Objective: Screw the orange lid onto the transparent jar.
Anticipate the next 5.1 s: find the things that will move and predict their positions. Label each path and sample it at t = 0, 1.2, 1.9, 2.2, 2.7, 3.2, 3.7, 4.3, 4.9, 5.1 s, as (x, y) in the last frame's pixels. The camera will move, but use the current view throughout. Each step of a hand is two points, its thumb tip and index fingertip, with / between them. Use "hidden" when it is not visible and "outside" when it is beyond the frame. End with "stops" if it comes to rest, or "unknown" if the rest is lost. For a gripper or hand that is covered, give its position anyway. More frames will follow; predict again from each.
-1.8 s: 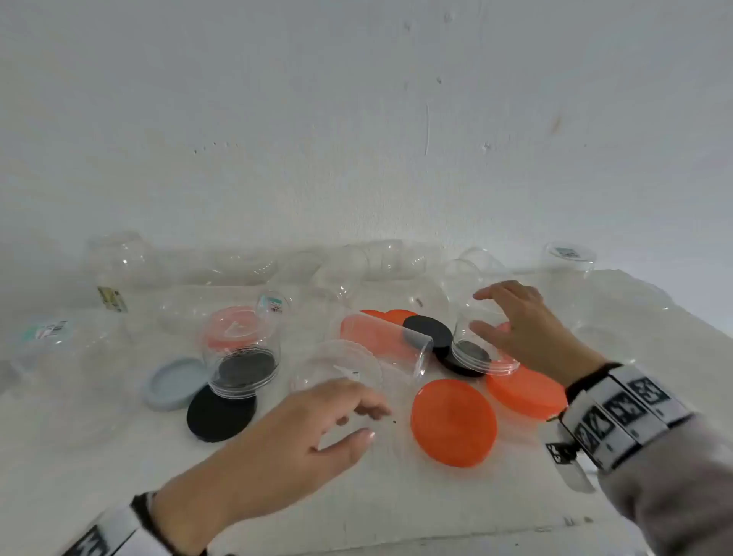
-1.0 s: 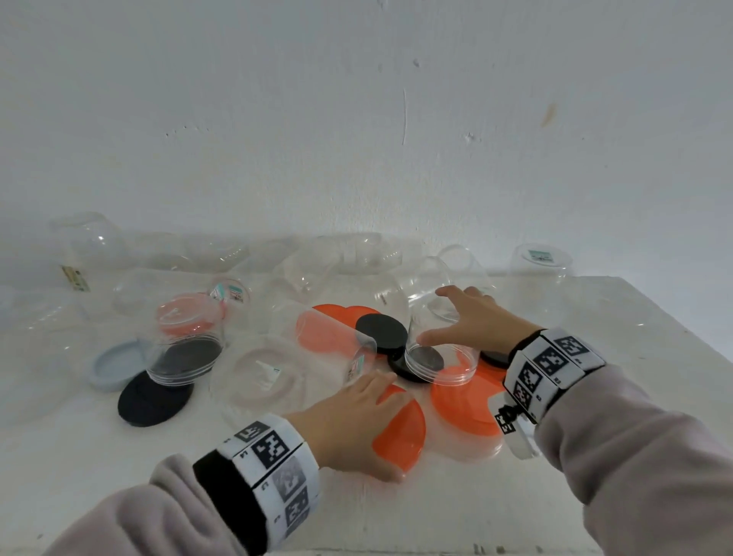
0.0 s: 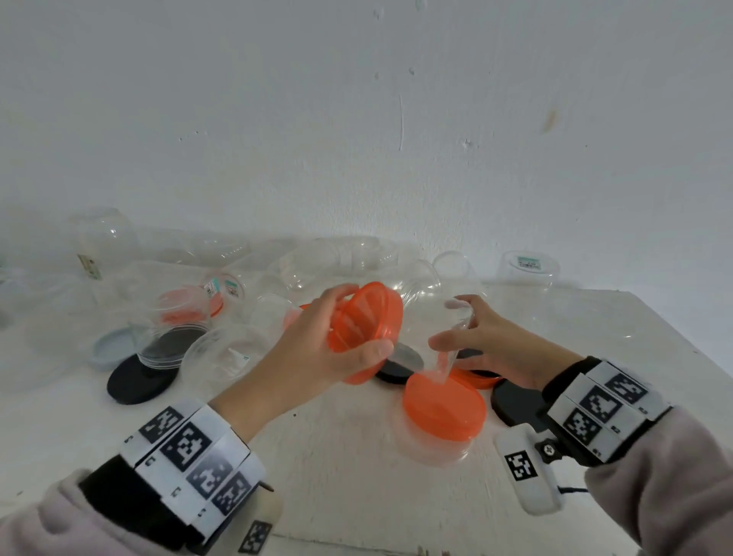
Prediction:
orange screw lid: (365, 329) (341, 332) (361, 364) (370, 385) (374, 387) (355, 388) (347, 389) stops
short transparent jar: (424, 335) (355, 409) (362, 426) (366, 432) (363, 440) (356, 439) (348, 440) stops
left hand: (390, 347)/(367, 284) (359, 335)/(344, 290) (385, 386)/(375, 325) (392, 419)/(374, 338) (397, 436)/(368, 325) (362, 445)/(344, 340) (350, 446)/(349, 337) (341, 451)/(350, 340) (348, 449)/(349, 336) (347, 448)/(349, 351)
right hand: (422, 350)/(437, 304) (362, 439)/(377, 395) (375, 459)/(365, 389) (372, 454)/(369, 371) (379, 453)/(376, 356) (358, 435)/(343, 336) (341, 437)/(334, 345) (351, 431)/(339, 350) (328, 435)/(329, 349) (313, 421)/(351, 354)

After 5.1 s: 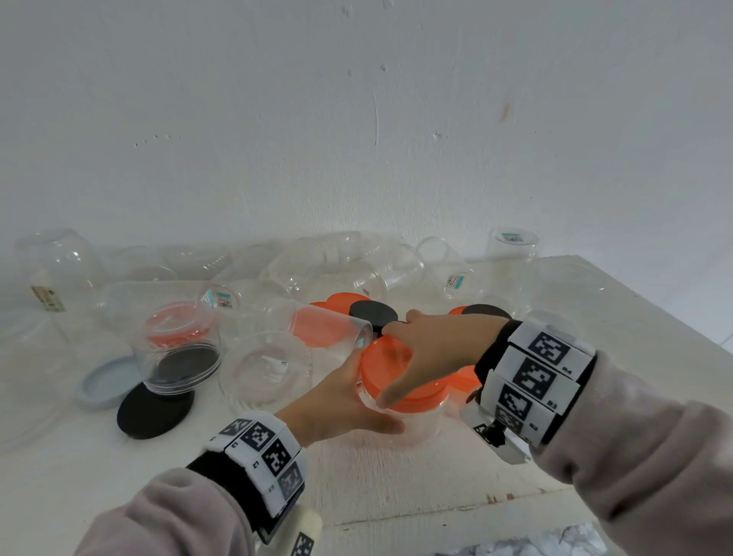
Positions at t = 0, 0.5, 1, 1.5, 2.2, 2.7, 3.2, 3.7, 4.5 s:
left hand: (403, 427)/(388, 337) (404, 426)/(385, 331) (403, 426)/(386, 336) (404, 426)/(381, 328) (401, 422)/(375, 329) (402, 425)/(384, 335) (403, 426)/(385, 334) (406, 425)/(381, 333) (403, 425)/(376, 326)
right hand: (375, 406)/(381, 342) (364, 397)/(377, 341) (362, 389)/(384, 343) (369, 397)/(390, 342) (375, 411)/(360, 340) (387, 411)/(358, 342) (411, 412)/(358, 348) (402, 417)/(355, 343) (375, 409)/(383, 344)

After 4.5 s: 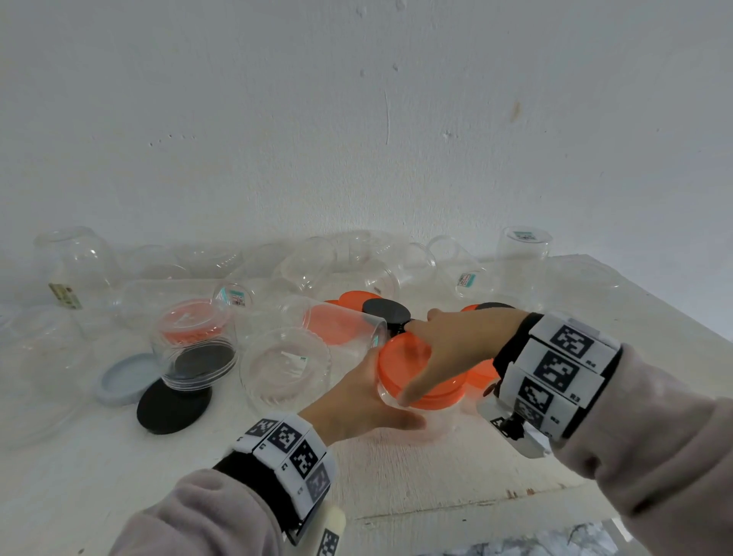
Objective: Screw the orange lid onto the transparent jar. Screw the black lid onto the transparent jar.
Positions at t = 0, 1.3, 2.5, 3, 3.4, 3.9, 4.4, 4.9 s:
orange screw lid: (419, 371) (418, 373) (455, 351) (422, 263) (407, 249) (428, 253) (442, 255) (446, 260)
short transparent jar: (420, 420) (419, 420) (444, 393) (436, 303) (409, 290) (425, 290) (438, 284) (440, 292)
large transparent jar: (405, 265) (405, 265) (405, 265) (392, 263) (408, 235) (455, 191) (467, 201) (470, 226)
left hand: (421, 421)/(393, 323) (424, 420)/(393, 322) (463, 408)/(407, 311) (439, 299)/(366, 247) (435, 264)/(354, 236) (443, 266)/(386, 248) (452, 272)/(405, 243) (485, 327)/(440, 290)
right hand: (396, 403)/(399, 341) (402, 409)/(379, 338) (408, 302)/(385, 256) (407, 303)/(374, 256) (404, 266)/(398, 203) (437, 205)/(470, 151) (451, 210)/(485, 152) (461, 221)/(481, 188)

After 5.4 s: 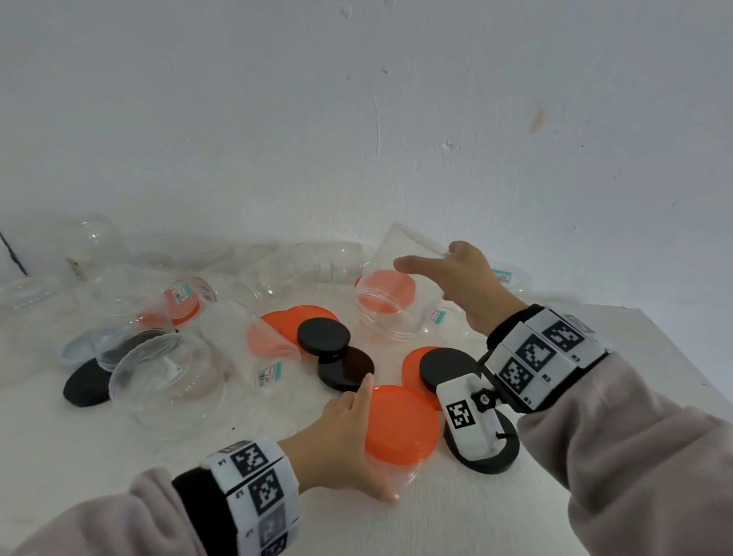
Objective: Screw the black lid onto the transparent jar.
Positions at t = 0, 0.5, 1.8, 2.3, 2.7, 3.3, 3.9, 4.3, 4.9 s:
large transparent jar: (403, 281) (402, 310) (408, 323) (390, 351) (336, 409) (332, 419) (348, 426) (360, 428) (359, 435)
wide orange lid: (400, 424) (393, 414) (356, 429) stops
clear plastic lid: (384, 468) (375, 443) (317, 355) (280, 292) (272, 271) (314, 311) (343, 370) (362, 382) (356, 381)
left hand: (401, 498)/(370, 371) (382, 461)/(355, 364) (315, 397)/(298, 325) (307, 307)/(254, 277) (300, 281)/(250, 265) (336, 324)/(301, 274) (356, 414)/(352, 343) (373, 429)/(348, 325) (354, 451)/(335, 329)
right hand: (393, 261)/(432, 260) (396, 303)/(439, 283) (416, 315)/(419, 320) (409, 353)/(402, 356) (361, 442)/(348, 423) (349, 493)/(348, 405) (349, 471)/(341, 356) (367, 456)/(361, 353) (360, 421)/(350, 311)

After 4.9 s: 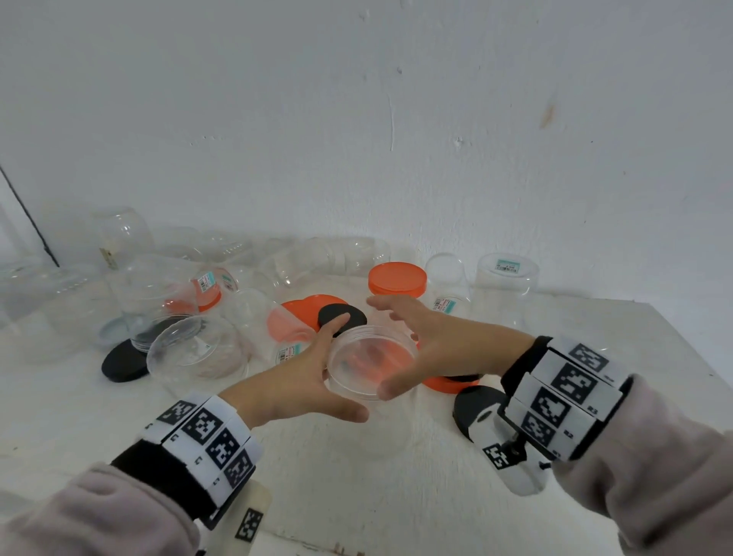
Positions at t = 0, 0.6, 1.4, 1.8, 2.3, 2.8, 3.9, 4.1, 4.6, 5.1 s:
large transparent jar: (374, 407) (374, 407) (376, 405) (376, 406) (377, 406) (378, 407) (311, 384) (245, 349) (201, 239) (314, 244)
clear plastic lid: (371, 360) (372, 362) (379, 359) (380, 360) (377, 362) (377, 361) (312, 347) (239, 300) (185, 190) (318, 211)
tall slim transparent jar: (271, 328) (271, 328) (271, 328) (271, 328) (271, 328) (271, 328) (271, 328) (275, 330) (283, 335) (348, 328)
left hand: (370, 420)/(351, 312) (372, 416)/(369, 338) (390, 412)/(379, 332) (390, 414)/(377, 335) (388, 415)/(379, 341) (388, 417)/(378, 344) (301, 412)/(303, 319) (212, 368)/(236, 287) (173, 231)/(180, 182) (321, 239)/(295, 202)
right hand: (375, 392)/(366, 295) (356, 400)/(338, 343) (352, 397)/(343, 327) (357, 403)/(346, 330) (354, 399)/(340, 327) (349, 394)/(344, 325) (319, 295)/(327, 321) (296, 291)/(296, 300) (263, 326)/(296, 308) (363, 325)/(371, 335)

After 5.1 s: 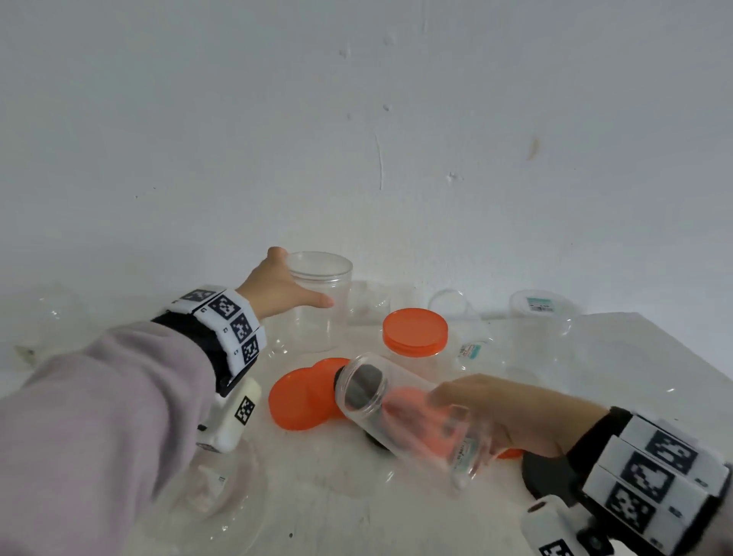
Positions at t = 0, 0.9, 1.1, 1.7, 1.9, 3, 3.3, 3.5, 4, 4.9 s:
large transparent jar: (318, 304) (351, 323) (356, 326) (362, 327) stops
clear plastic lid: (318, 266) (349, 292) (355, 300) (362, 299) stops
tall slim transparent jar: (412, 418) (456, 424) (459, 426) (463, 432) (473, 426) (496, 430) (488, 437) (469, 444) (425, 447) (422, 460)
small black lid: (359, 386) (359, 386) (359, 386) (359, 386) (359, 386) (373, 402) (363, 404) (355, 393) (364, 359) (446, 401)
left hand: (331, 300)/(289, 258) (345, 333)/(327, 275) (341, 341)/(338, 274) (358, 335)/(331, 283) (358, 339)/(339, 282) (374, 419)/(362, 377) (362, 419)/(349, 394) (377, 417)/(330, 390) (389, 368)/(345, 373) (484, 430)/(435, 360)
right hand: (424, 408)/(428, 415) (491, 429)/(467, 427) (493, 429)/(470, 427) (503, 434)/(474, 427) (499, 435)/(473, 435) (526, 420)/(503, 442) (518, 459)/(489, 450) (497, 418)/(473, 452) (470, 533)/(428, 428) (461, 517)/(422, 410)

